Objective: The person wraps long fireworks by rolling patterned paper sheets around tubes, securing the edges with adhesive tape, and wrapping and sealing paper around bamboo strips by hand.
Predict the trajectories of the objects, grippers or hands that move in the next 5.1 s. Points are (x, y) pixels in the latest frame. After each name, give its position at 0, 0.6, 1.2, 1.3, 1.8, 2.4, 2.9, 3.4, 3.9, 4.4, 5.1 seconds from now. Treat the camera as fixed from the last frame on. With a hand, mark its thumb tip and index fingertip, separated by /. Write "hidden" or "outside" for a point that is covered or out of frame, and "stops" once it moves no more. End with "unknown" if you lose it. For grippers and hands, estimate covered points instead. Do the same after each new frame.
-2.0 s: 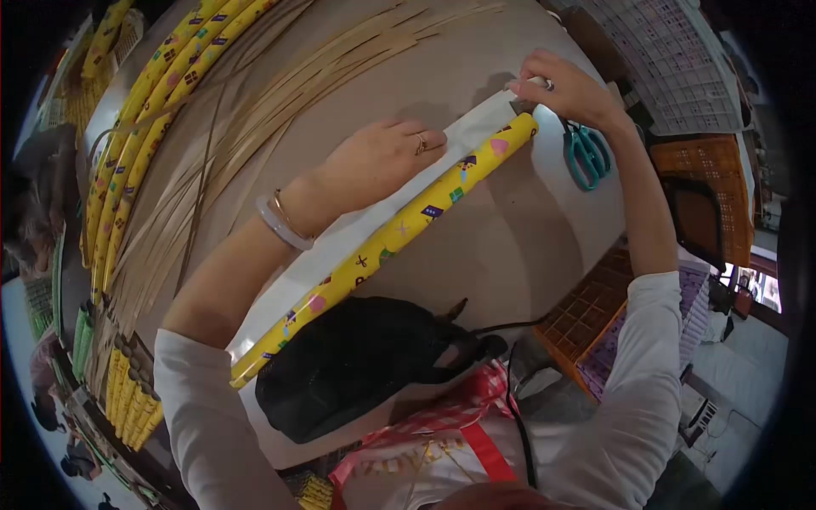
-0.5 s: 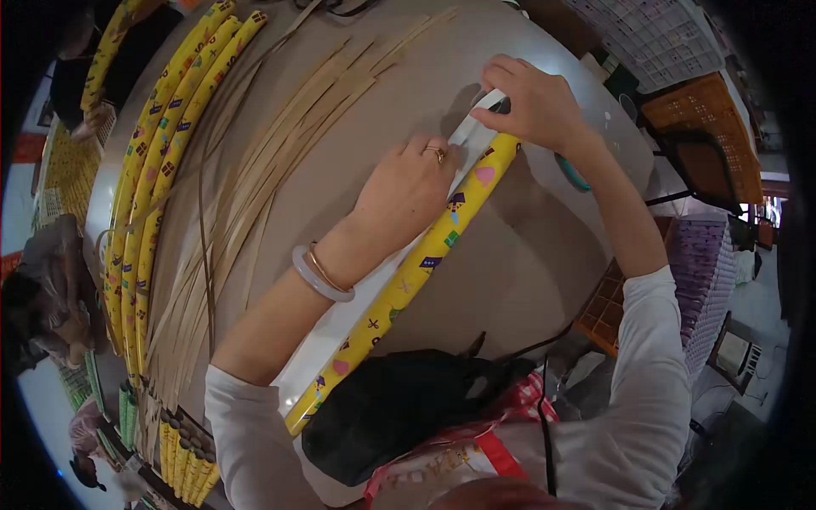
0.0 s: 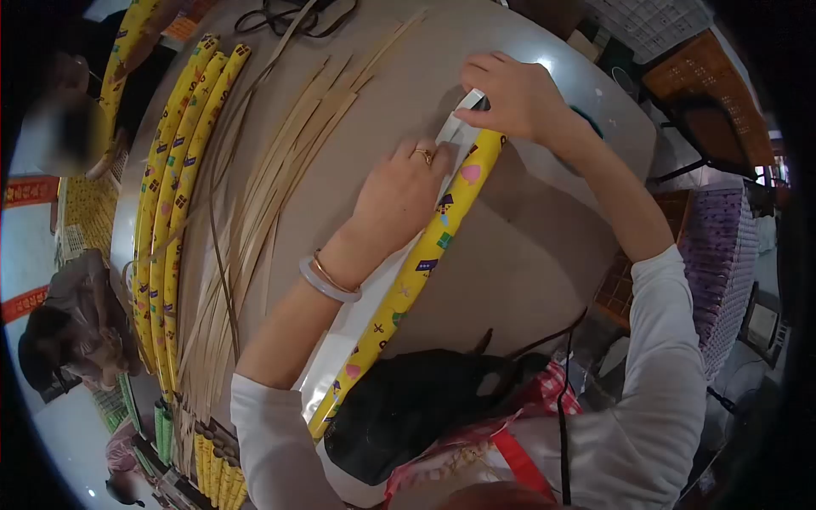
white tape roll: (474, 101) (474, 99) (474, 86) stops
teal-handled scissors: (585, 121) (585, 121) (585, 121) (585, 121) (576, 131) (565, 135) (534, 120) (527, 125) (519, 126) stops
left hand: (428, 180)/(439, 150) (433, 173)/(450, 137) (430, 182)/(454, 136) (430, 181)/(453, 136) (425, 178)/(444, 137) (443, 189)/(443, 145) (439, 183)/(450, 141) (445, 188)/(444, 141) (443, 189)/(442, 143) (442, 182)/(449, 139) (441, 184)/(448, 140)
right hand: (465, 107)/(478, 84) (467, 111)/(474, 84) (482, 111)/(481, 79) (514, 95)/(514, 63) (572, 148)/(574, 109) (568, 152)/(539, 111) (541, 134)/(515, 106) (531, 142)/(509, 110) (527, 146)/(510, 115) stops

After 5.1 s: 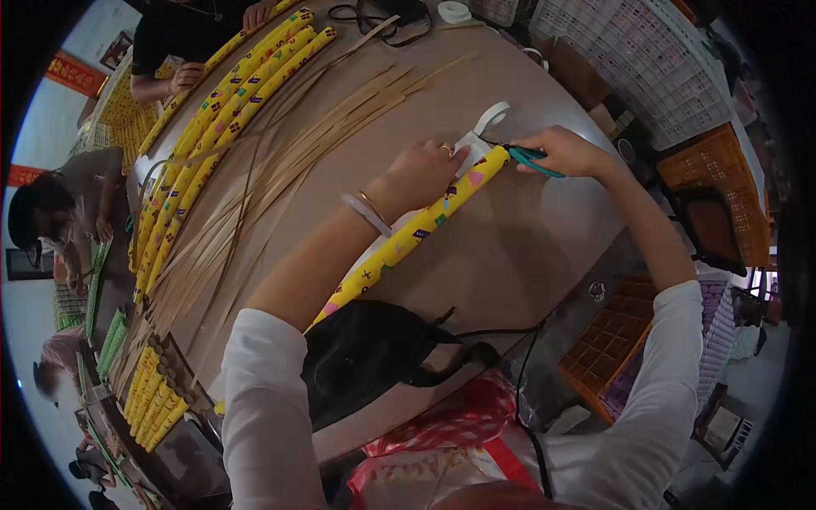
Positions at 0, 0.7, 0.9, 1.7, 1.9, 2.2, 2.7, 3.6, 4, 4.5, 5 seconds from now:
white tape roll: (493, 115) (493, 115) (493, 115) (496, 115) (511, 105) (519, 113) (517, 115) stops
teal-handled scissors: (518, 153) (518, 152) (517, 155) (533, 178) stops
tube with yellow patterned wrapping paper: (412, 235) (412, 235) (412, 235) (380, 227) (355, 242) (350, 234) (350, 234) (350, 234) (350, 234) (337, 249) (354, 235)
left hand: (450, 181)/(465, 150) (452, 179)/(466, 142) (455, 179)/(473, 137) (381, 250)/(384, 223) (313, 353)/(310, 329) (268, 427)/(261, 416) (229, 379)/(225, 371) (230, 419)/(221, 415) (210, 394)/(205, 390) (205, 387)/(202, 382) (210, 386)/(208, 382)
right hand: (523, 171)/(513, 147) (522, 168)/(517, 144) (526, 169)/(524, 138) (501, 108)/(499, 98) (508, 112)/(508, 102) (510, 118)/(510, 101) (476, 131)/(475, 124) (535, 148)/(536, 140) (291, 282)/(289, 274) (248, 332)/(249, 329) (322, 296)/(301, 287)

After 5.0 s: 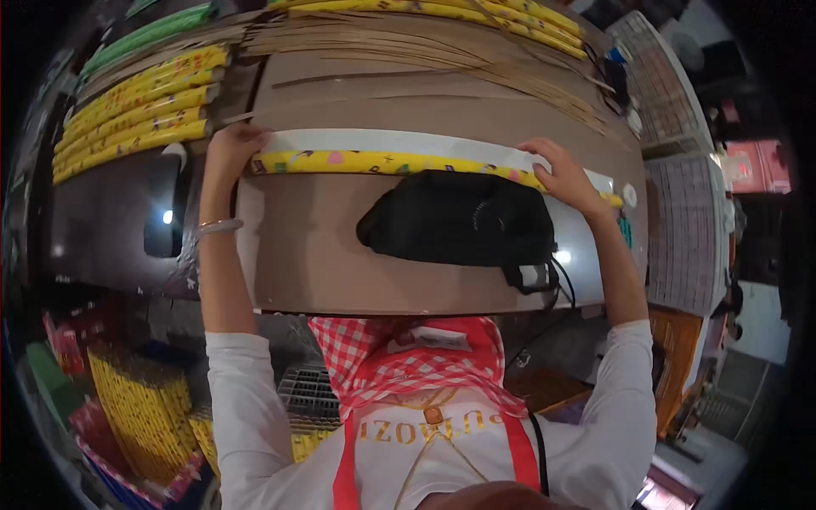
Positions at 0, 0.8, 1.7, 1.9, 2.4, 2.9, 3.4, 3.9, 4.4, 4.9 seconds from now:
tube with yellow patterned wrapping paper: (431, 162) (443, 167) (443, 173) (447, 172) (455, 171) (444, 162) (448, 159) (442, 157) (429, 155) (431, 154)
left hand: (263, 136)/(256, 133) (287, 134)/(278, 130) (286, 137)/(279, 131) (284, 137)/(278, 132) (286, 138)/(280, 132) (280, 139)/(276, 130) (273, 145)/(274, 140) stops
right hand: (536, 167)/(521, 148) (561, 186)/(556, 174) (424, 134)/(429, 130) (421, 137)/(428, 133) (420, 140)/(429, 134) (298, 133)/(292, 122) (298, 139)/(295, 131) (285, 129)/(285, 125) (279, 138)/(287, 129) (281, 136)/(293, 131)

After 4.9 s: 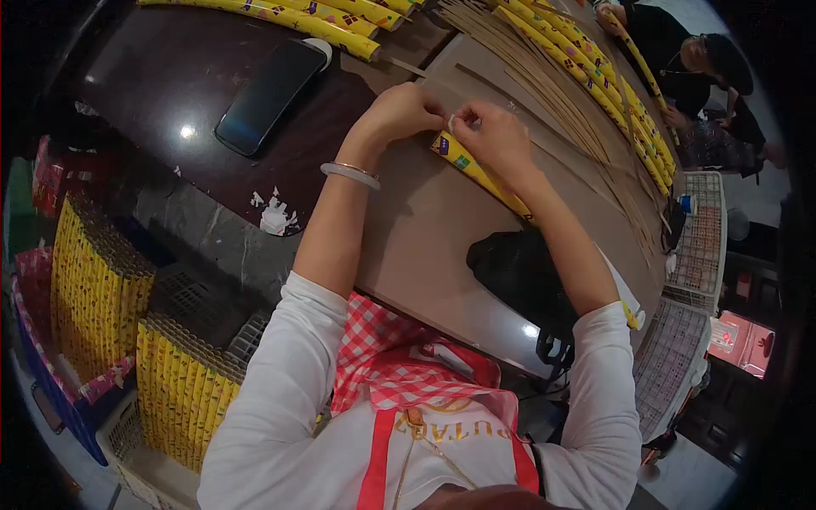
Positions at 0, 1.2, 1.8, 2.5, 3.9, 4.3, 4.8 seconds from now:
tube with yellow patterned wrapping paper: (514, 201) (540, 216) (546, 220) (584, 256) (584, 256) (603, 262) (610, 271)
white tape backing strip: (453, 122) (558, 212) (615, 282) (592, 305) (593, 317) (617, 321) (631, 303)
left hand: (438, 124)/(435, 117) (439, 123)/(434, 116) (438, 118)/(432, 116) (579, 507)/(556, 497) (633, 316)/(628, 303) (583, 245)/(580, 239) (570, 242)/(567, 240)
right hand: (457, 121)/(465, 123) (596, 236)/(598, 238) (651, 343)/(650, 346) (609, 369)/(608, 362) (627, 327)/(626, 324) (604, 273)/(608, 271) (635, 304)/(636, 306)

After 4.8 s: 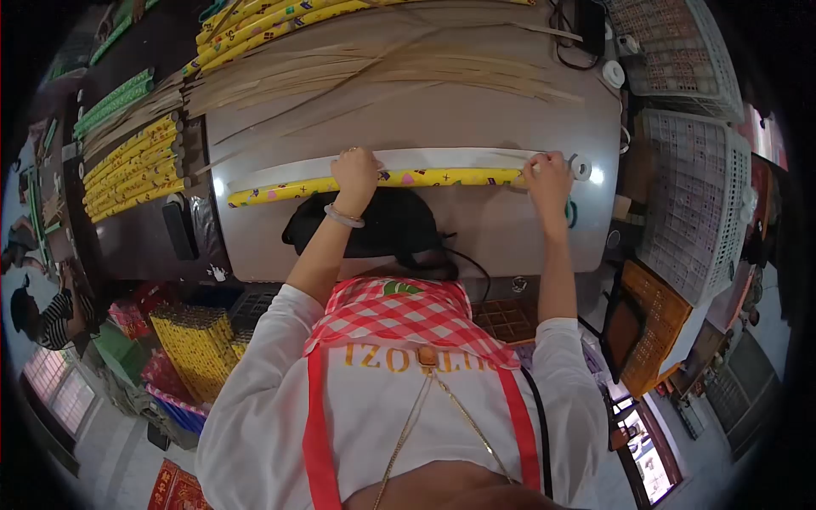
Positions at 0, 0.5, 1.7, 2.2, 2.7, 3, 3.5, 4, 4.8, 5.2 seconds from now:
tube with yellow patterned wrapping paper: (402, 177) (406, 178) (358, 177) stops
white tape backing strip: (542, 158) (576, 159) (556, 148) stops
long thin bamboo strip: (325, 119) (325, 119) (309, 124) (274, 177) (267, 347) (317, 468) (311, 326) (301, 274) (308, 254) (312, 240)
left hand: (375, 162)/(370, 164) (377, 163)/(367, 157) (281, 133)/(278, 130) (225, 221)/(226, 210) (173, 331)/(173, 322) (199, 402)/(207, 402) (190, 328)/(194, 321) (196, 286)/(197, 280) (193, 263)/(196, 250) (210, 260)/(211, 244)
right hand: (530, 164)/(535, 165) (588, 168)/(592, 158) (344, 290)/(347, 283) (235, 217)/(231, 195) (315, 470)/(324, 465) outside (396, 424)/(413, 411) (349, 308)/(360, 301) (399, 308)/(408, 313) (400, 267)/(408, 273)

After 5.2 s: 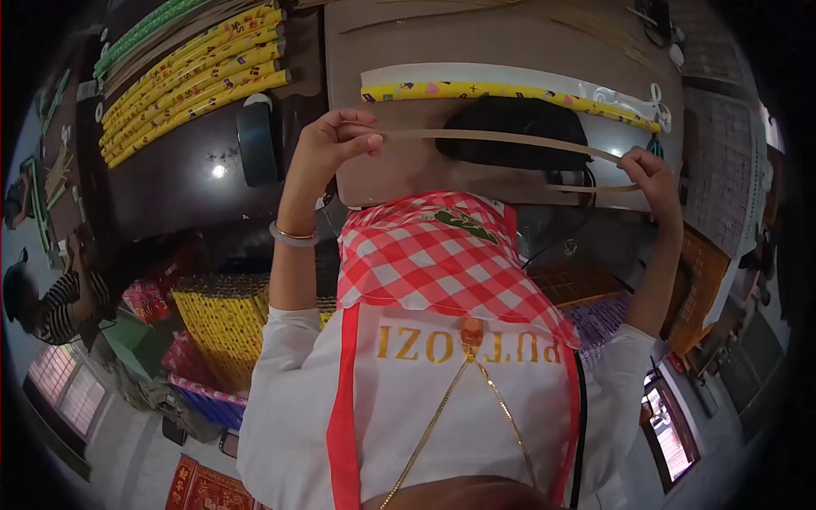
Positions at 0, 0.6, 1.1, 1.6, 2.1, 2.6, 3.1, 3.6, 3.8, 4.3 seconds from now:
long thin bamboo strip: (504, 136) (493, 143) (480, 88) (489, 113) (481, 109) (465, 72) stops
left hand: (375, 139)/(371, 122) (366, 152)/(366, 142) (369, 98)/(346, 86) (355, 141)/(348, 146) (379, 114)/(373, 104) (365, 77)/(359, 76) (364, 81)/(347, 77) stops
right hand: (624, 159)/(623, 169) (611, 155)/(614, 147) (580, 110)/(580, 108) (624, 118)/(620, 106) (585, 127)/(583, 127) (549, 79)/(547, 84) (540, 76)/(536, 79) stops

